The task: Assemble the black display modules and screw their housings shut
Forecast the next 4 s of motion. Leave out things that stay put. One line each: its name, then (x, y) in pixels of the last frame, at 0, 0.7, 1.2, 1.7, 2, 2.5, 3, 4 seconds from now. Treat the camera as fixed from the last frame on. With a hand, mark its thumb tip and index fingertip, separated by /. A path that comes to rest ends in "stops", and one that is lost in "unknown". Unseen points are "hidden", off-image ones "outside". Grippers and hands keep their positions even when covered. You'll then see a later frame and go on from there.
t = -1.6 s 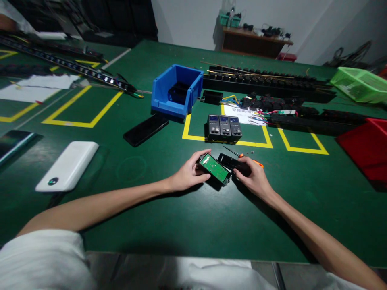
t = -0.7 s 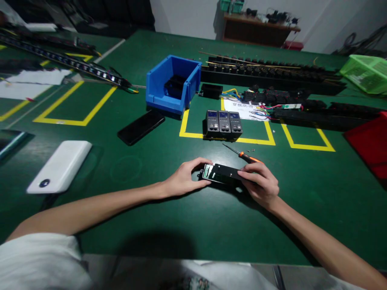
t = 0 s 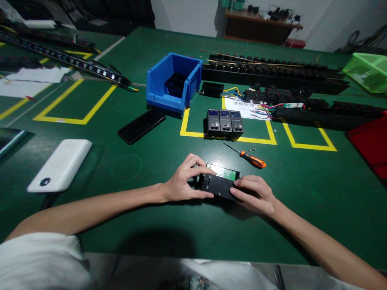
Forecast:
black module housing with green circuit board: (221, 173) (219, 182) stops
flat black cover plate: (219, 187) (223, 174) stops
left hand: (211, 198)/(215, 174) (212, 181)/(213, 162) stops
right hand: (236, 195)/(230, 195) (234, 186)/(237, 175) (235, 186)/(235, 176) (234, 187)/(235, 177) (233, 187)/(234, 177) (233, 186)/(234, 177) (233, 185)/(234, 176) (233, 185)/(231, 173)

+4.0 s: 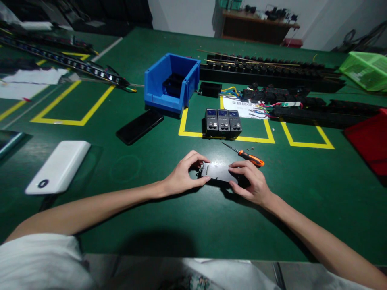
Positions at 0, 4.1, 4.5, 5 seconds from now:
left hand: (209, 178)/(211, 164) (204, 218)/(211, 219) (208, 178)/(213, 159) (210, 183)/(212, 166)

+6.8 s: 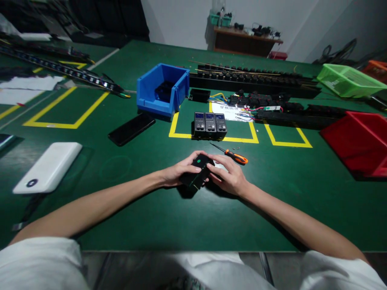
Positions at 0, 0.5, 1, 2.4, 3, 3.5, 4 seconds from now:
black module housing with green circuit board: (197, 173) (193, 170) (192, 169) (187, 160) stops
left hand: (202, 170)/(207, 156) (203, 171)/(200, 153) (202, 173)/(199, 155) (195, 154)/(195, 149) (195, 156)/(195, 148) stops
right hand: (212, 175)/(206, 166) (216, 173)/(204, 165) (214, 176)/(202, 167) (238, 160)/(239, 154) (232, 156)/(232, 150) (231, 157)/(231, 150) (231, 159)/(230, 152)

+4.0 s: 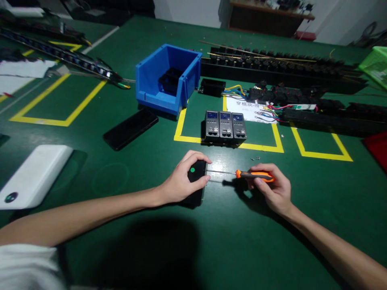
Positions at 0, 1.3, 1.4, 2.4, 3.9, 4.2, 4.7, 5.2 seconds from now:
black module housing with green circuit board: (197, 177) (197, 179) (197, 179) (197, 178) (196, 184) stops
orange and black screwdriver: (250, 175) (250, 176) (250, 176) (250, 175) (247, 189) stops
left hand: (209, 177)/(210, 165) (212, 178)/(214, 165) (211, 178)/(214, 165) (209, 176)/(211, 165) (210, 181)/(214, 173) stops
right hand: (254, 180)/(253, 171) (255, 179)/(256, 174) (255, 179)/(256, 174) (255, 181)/(253, 173) (237, 189)/(243, 189) (238, 192)/(239, 187) (238, 196)/(236, 188) (237, 195)/(233, 187)

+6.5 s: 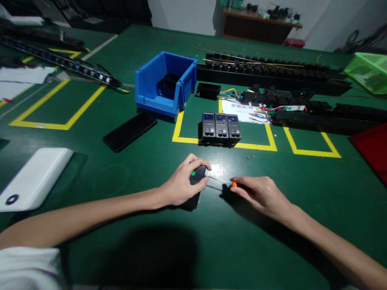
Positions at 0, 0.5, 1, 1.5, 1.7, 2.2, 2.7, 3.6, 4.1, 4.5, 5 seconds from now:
right hand: (233, 192)/(231, 187) (241, 190)/(234, 187) (236, 191)/(234, 183) (232, 190)/(234, 187) (236, 190)/(237, 187) (236, 189)/(234, 182) (234, 191)/(235, 185) (235, 191)/(234, 188) (237, 190)/(237, 188) (238, 190)/(235, 184) (233, 191)/(236, 185)

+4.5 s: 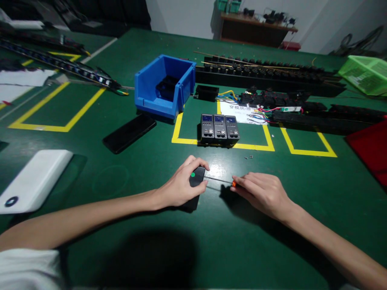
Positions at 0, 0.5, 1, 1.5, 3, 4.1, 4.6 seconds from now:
right hand: (236, 189)/(234, 184) (232, 191)/(234, 184) (234, 189)/(237, 186) (232, 189)/(234, 189) (233, 191)/(234, 184) (239, 187)/(234, 183) (231, 190)/(234, 192)

